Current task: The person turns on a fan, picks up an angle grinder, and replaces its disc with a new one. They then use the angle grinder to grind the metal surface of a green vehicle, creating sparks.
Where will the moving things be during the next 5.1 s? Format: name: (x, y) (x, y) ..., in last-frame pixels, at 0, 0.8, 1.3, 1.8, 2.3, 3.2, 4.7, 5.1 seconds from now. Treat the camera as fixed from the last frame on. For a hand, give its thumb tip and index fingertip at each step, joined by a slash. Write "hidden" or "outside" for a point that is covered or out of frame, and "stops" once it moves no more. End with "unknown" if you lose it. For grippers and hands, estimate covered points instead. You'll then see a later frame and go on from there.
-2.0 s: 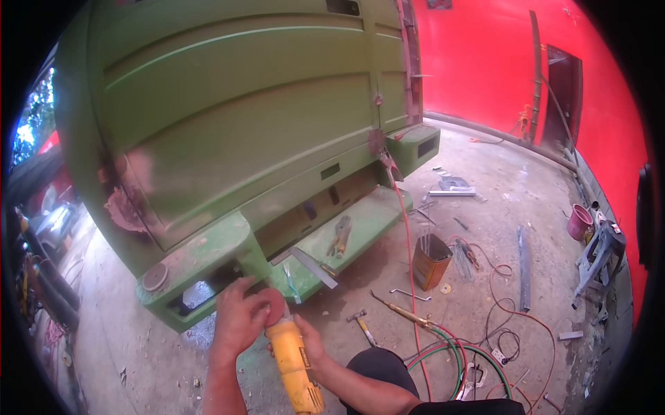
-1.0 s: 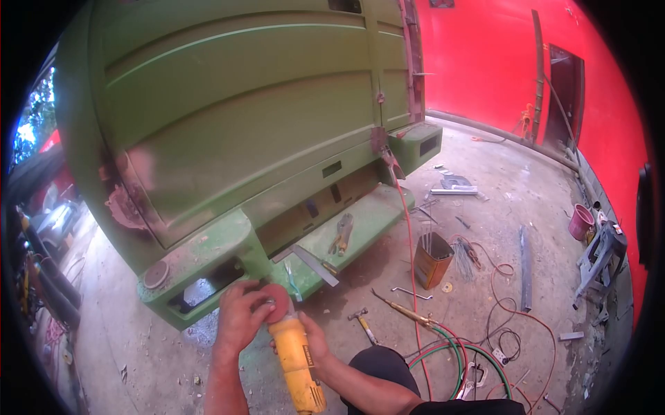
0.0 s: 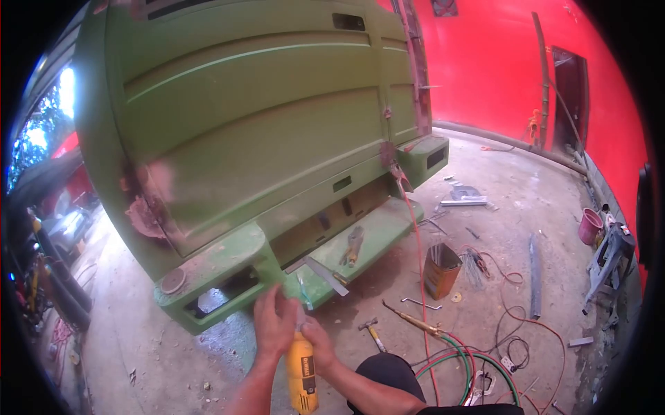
yellow angle grinder: (301, 365) (317, 353) (321, 352) (316, 356) (280, 341) (135, 284) (148, 271) (148, 271)
red grinder disc: (283, 308) (303, 300) (308, 298) (301, 304) (278, 293) (121, 237) (140, 231) (140, 231)
left hand: (295, 301)/(277, 283) (317, 306)/(289, 274) (313, 322)/(291, 278) (308, 326)/(272, 277) (297, 374)/(264, 339) (144, 300)/(132, 281) (157, 289)/(144, 270) (157, 290)/(144, 271)
right hand: (305, 321)/(294, 313) (332, 308)/(303, 312) (339, 306)/(308, 314) (337, 311)/(304, 321) (271, 321)/(297, 293) (155, 325)/(153, 295) (147, 281)/(155, 273) (148, 280)/(156, 270)

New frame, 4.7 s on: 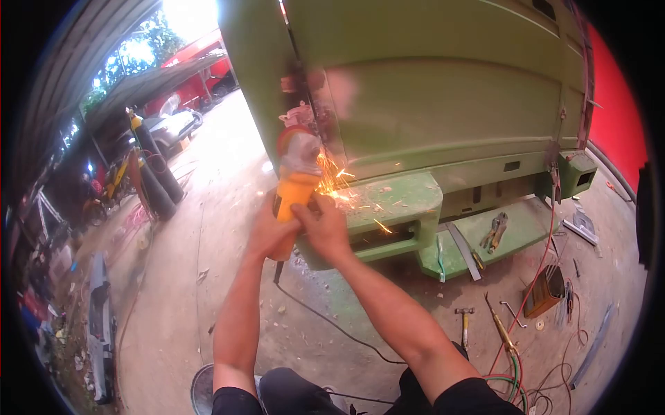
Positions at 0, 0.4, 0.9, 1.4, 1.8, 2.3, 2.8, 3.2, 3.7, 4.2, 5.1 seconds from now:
left hand: (299, 215)/(285, 188) (298, 216)/(284, 188) (297, 210)/(282, 181) (296, 211)/(282, 184) (293, 212)/(279, 184) (290, 213)/(278, 183) (287, 210)/(276, 181) (284, 207)/(272, 180) (284, 209)/(271, 180) (282, 211)/(272, 185) (291, 219)/(281, 191)
right hand: (293, 204)/(302, 195) (293, 203)/(304, 193) (290, 200)/(300, 196) (283, 198)/(294, 201) (282, 196)/(297, 197) (276, 194)/(293, 197) (273, 193)/(293, 195) (275, 191)/(292, 192) (274, 194)/(290, 195) (274, 196)/(292, 197) (278, 205)/(295, 202)

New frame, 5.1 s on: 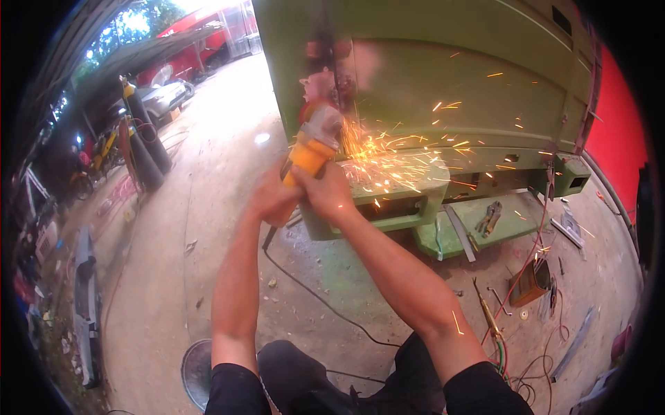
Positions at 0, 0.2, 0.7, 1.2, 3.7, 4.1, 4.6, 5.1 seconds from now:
yellow angle grinder: (309, 158) (313, 156) (310, 157) (308, 158) hidden (279, 217) (285, 208) (286, 176)
right hand: (293, 168)/(308, 167) (303, 167)/(319, 161) (301, 167)/(318, 158) (295, 166)/(313, 165) outside outside outside outside

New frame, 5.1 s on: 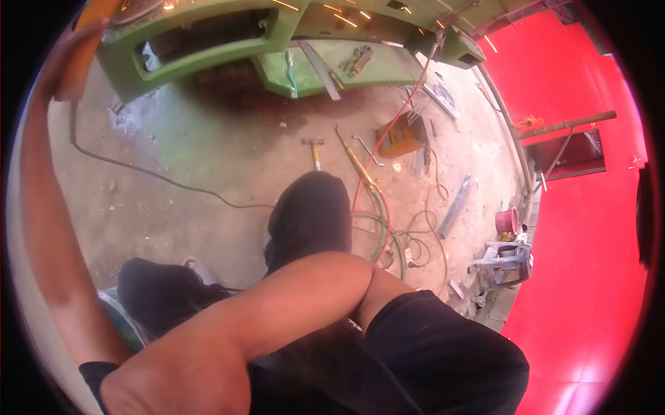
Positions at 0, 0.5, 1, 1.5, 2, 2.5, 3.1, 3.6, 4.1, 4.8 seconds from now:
yellow angle grinder: (87, 36) (111, 3) (107, 3) (105, 6) hidden outside outside outside outside hidden
right hand: outside (231, 284)/(175, 260) (165, 150)/(162, 123) (95, 44)/(125, 1) unknown

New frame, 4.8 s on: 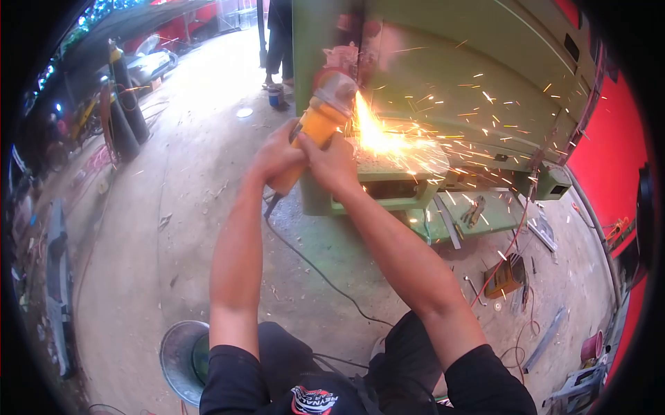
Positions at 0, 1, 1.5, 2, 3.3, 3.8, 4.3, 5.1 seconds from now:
right hand: (300, 135)/(321, 137) (300, 134)/(323, 138) (302, 134)/(326, 140) (301, 135)/(326, 141) (299, 130)/(325, 134) (299, 128)/(325, 132) (301, 126)/(326, 127) (303, 125)/(328, 122)

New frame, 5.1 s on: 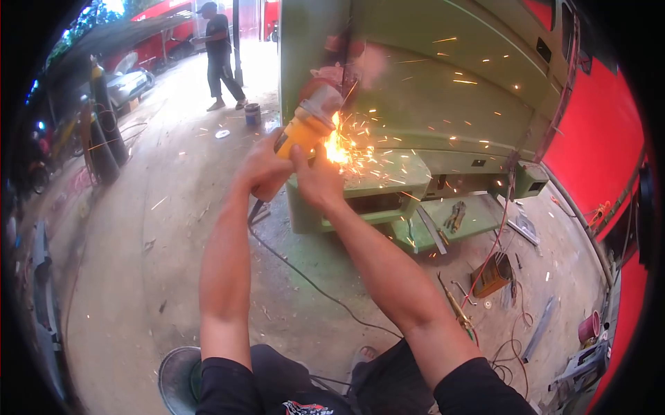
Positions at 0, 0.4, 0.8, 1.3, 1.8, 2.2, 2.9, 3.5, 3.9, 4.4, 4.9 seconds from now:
yellow angle grinder: (300, 136) (300, 136) (299, 136) (299, 134) (299, 135) (297, 142) (300, 140) (298, 135) (299, 139) (300, 150) (302, 140)
left hand: (297, 158)/(286, 128) (299, 154)/(289, 130) (298, 155)/(289, 130) (299, 154)/(288, 129) (297, 157)/(285, 127) (297, 161)/(287, 131) (300, 163)/(282, 126) (302, 161)/(285, 124) (302, 163)/(287, 126) (305, 174)/(288, 138) (307, 164)/(291, 128)
right hand: (293, 146)/(315, 142) (294, 145)/(315, 141) (295, 146)/(316, 140) (296, 143)/(314, 139) (296, 145)/(314, 141) (296, 148)/(311, 151) (295, 185)/(303, 164) (426, 324)/(437, 310) stops

